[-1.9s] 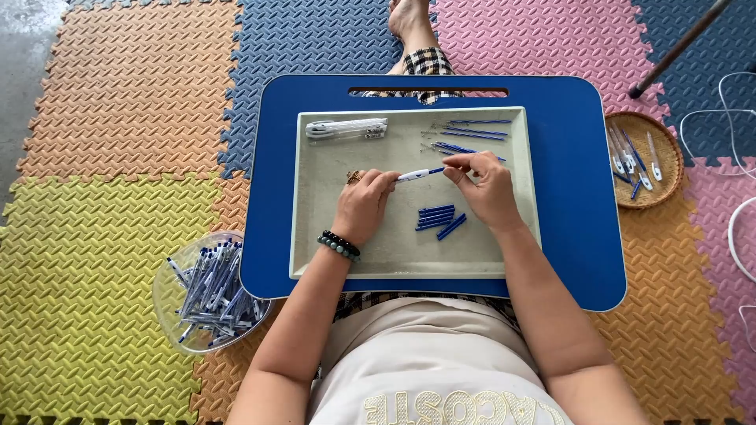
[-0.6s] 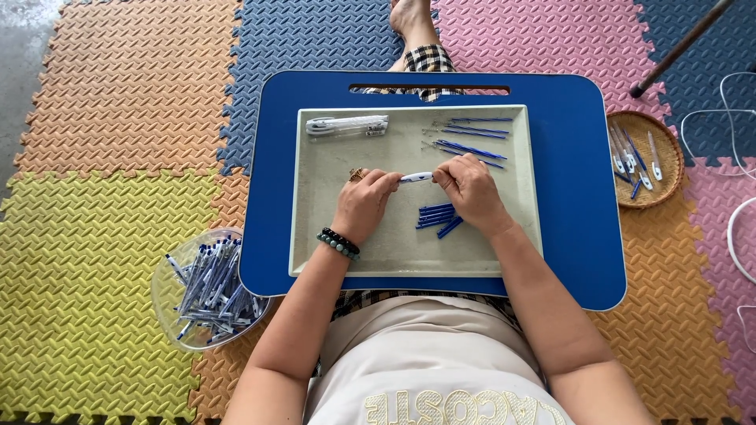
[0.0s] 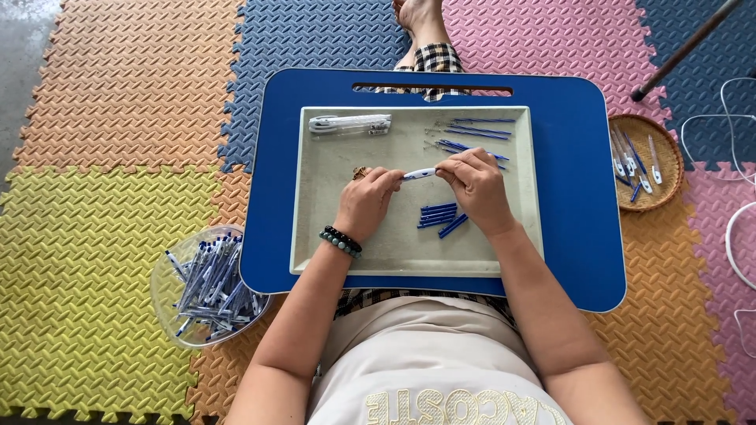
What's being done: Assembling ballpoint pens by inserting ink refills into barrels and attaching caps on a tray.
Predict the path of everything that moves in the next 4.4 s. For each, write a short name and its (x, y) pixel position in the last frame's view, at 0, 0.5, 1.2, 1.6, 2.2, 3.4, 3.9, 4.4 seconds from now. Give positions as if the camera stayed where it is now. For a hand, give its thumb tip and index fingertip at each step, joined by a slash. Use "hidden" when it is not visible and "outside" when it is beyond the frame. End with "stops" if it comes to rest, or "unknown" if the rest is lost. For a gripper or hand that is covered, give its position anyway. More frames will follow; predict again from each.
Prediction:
clear pen barrel with white clip: (410, 176) (412, 177) (403, 168) (409, 168) (331, 165) hidden hidden hidden
clear pen barrel with white clip: hidden hidden hidden hidden hidden (333, 126) (403, 168) (408, 174)
short blue pen plunger: (436, 171) (439, 171) (426, 158) (430, 153) (349, 151) hidden hidden hidden
small metal spring: hidden hidden hidden hidden hidden (444, 161) (435, 159) (422, 167)
left hand: (398, 183)/(403, 178) (399, 185)/(406, 180) (392, 177)/(397, 167) (398, 178)/(403, 170) (326, 177)/(326, 170) (325, 131)/(322, 122) (406, 173)/(414, 154) (412, 178)/(419, 162)
right hand: (436, 171)/(437, 166) (440, 172)/(439, 169) (450, 157)/(445, 153) (439, 163)/(434, 149) (440, 145)/(436, 139) (442, 161)/(447, 155) (436, 155)/(445, 150) (419, 172)/(422, 165)

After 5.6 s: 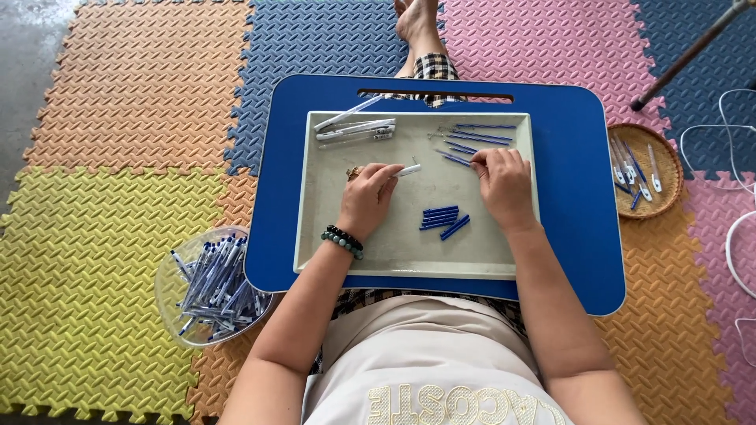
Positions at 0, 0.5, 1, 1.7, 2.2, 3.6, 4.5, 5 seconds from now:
clear pen barrel with white clip: (403, 172) (404, 171) (402, 167) (405, 177) (407, 185) (415, 182) stops
short blue pen plunger: hidden hidden hidden (458, 153) (440, 146) (444, 176) hidden hidden
thin blue ink refill: (458, 161) (442, 166) hidden hidden hidden hidden hidden hidden
left hand: (395, 178)/(402, 168) (395, 179)/(402, 169) (400, 177)/(405, 163) (403, 182)/(408, 171) (405, 190)/(415, 175) (404, 188)/(411, 179) stops
right hand: (473, 162)/(473, 159) (463, 162)/(461, 158) (463, 174)/(465, 158) (455, 169)/(458, 138) (439, 161)/(436, 130) (452, 165)/(451, 176) (435, 177)/(437, 185) (436, 180)/(439, 187)

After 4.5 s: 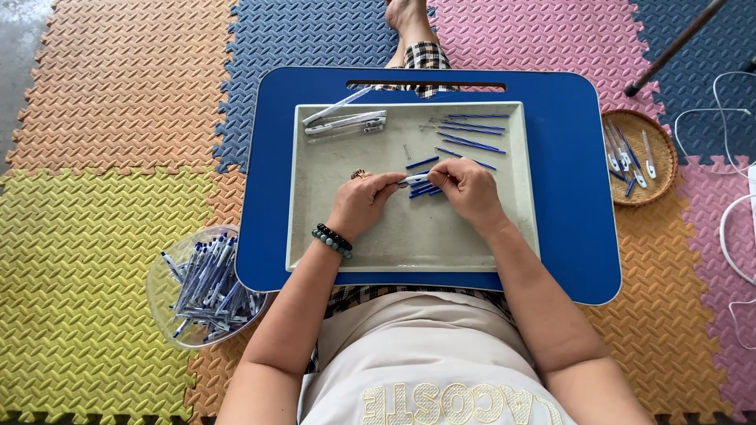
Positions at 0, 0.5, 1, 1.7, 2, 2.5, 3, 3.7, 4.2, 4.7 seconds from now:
clear pen barrel with white clip: (410, 179) (408, 180) (322, 151) (203, 291) hidden hidden hidden hidden hidden hidden
clear pen barrel with white clip: (337, 105) (337, 105) (337, 105) (337, 105) (332, 104) (328, 122) (421, 177) (422, 172) (417, 172) (400, 161)
left hand: (396, 187)/(402, 179) (395, 186)/(402, 179) (312, 166)/(317, 151) (279, 137)/(281, 131) (314, 125)/(313, 117) (311, 104)/(309, 96) (421, 179)/(423, 158) (413, 176)/(419, 166) (411, 175)/(417, 165) (395, 163)/(403, 153)
right hand: (428, 171)/(430, 179) (429, 173)/(432, 181) (426, 148)/(428, 151) (425, 156)/(424, 149) (457, 151)/(453, 145) (448, 151)/(451, 143) (442, 153)/(447, 147) (443, 152)/(449, 146) (441, 156)/(444, 148) (461, 160)/(465, 153)

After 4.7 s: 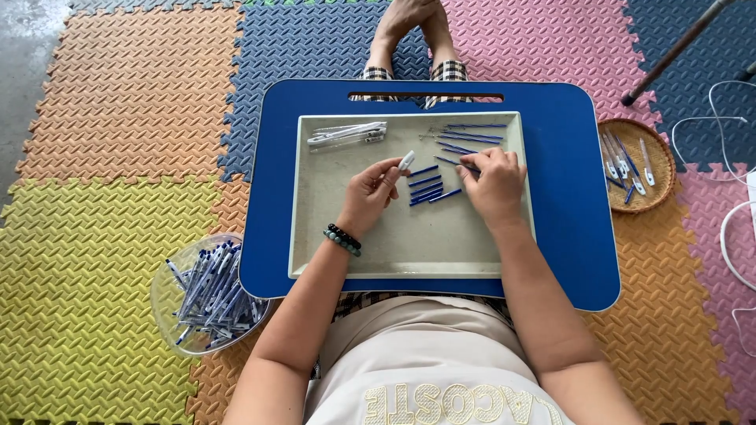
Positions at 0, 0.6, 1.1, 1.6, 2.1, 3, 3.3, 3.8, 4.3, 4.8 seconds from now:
clear pen barrel with white clip: (399, 168) (405, 173) (410, 178) (397, 164) (399, 167) (410, 181) (412, 182) stops
thin blue ink refill: (456, 164) (437, 160) (441, 163) hidden hidden hidden hidden hidden hidden hidden
left hand: (395, 170)/(403, 160) (400, 176)/(405, 167) (405, 181)/(411, 172) (391, 169)/(397, 157) (393, 171)/(398, 160) (404, 183)/(412, 176) (406, 185)/(413, 178) (410, 187)/(415, 177) (401, 184)/(406, 182) (404, 187)/(407, 183)
right hand: (460, 168)/(463, 161) (448, 160)/(445, 157) (447, 153)/(448, 150) (432, 167)/(433, 160) (444, 161)/(443, 158) (444, 159)/(444, 168) (444, 159)/(445, 172) (434, 166)/(437, 174) (442, 163)/(444, 168) (442, 160)/(445, 177)

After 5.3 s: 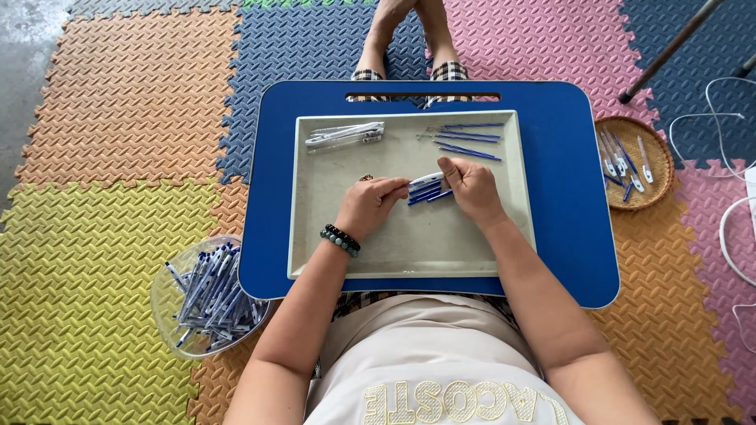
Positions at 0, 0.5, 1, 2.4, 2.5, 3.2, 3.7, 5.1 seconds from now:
clear pen barrel with white clip: (418, 181) (255, 163) hidden hidden hidden hidden hidden hidden
clear pen barrel with white clip: hidden hidden hidden (397, 159) (402, 168) (416, 176) (389, 160) (378, 161)
left hand: (405, 188)/(407, 183) (241, 185)/(246, 173) (199, 208)/(192, 197) (395, 159)/(400, 151) (402, 167)/(406, 158) (414, 180)/(421, 169) (383, 174)/(390, 148) (376, 163)/(377, 143)
right hand: (440, 157)/(445, 186) (450, 135)/(452, 134) (427, 138)/(431, 137) (441, 162)/(443, 162) (441, 162)/(442, 162) (427, 171)/(427, 165) (467, 155)/(469, 152) (443, 178)/(440, 171)

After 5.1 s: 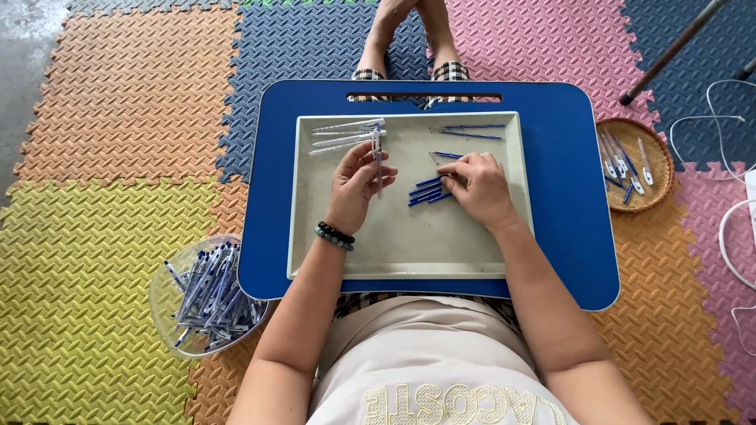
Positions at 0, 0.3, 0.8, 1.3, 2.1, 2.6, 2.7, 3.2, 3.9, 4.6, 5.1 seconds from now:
clear pen barrel with white clip: (378, 161) (386, 167) (396, 181) (399, 174) (409, 179) (408, 178) (407, 179) (409, 181) (412, 183) (190, 216) hidden
short blue pen plunger: (430, 181) (441, 157) (444, 154) (443, 156) (437, 172) (436, 170) (435, 172) hidden hidden hidden hidden
left hand: (375, 163)/(377, 143) (383, 167)/(378, 140) (392, 181)/(382, 135) (393, 179)/(405, 167) (397, 186)/(406, 174) (398, 184)/(403, 174) (397, 185)/(403, 175) (400, 187)/(405, 177) (402, 188)/(407, 181) (194, 233)/(192, 221) (318, 146)/(327, 145)
right hand: (443, 178)/(439, 171) (452, 163)/(454, 161) (460, 155)/(455, 155) (460, 156)/(457, 155) (444, 164)/(443, 166) (443, 169)/(441, 166) (442, 171)/(440, 167) (433, 172)/(433, 176) (436, 167)/(440, 192) (442, 157)/(444, 158) (446, 161)/(446, 159)

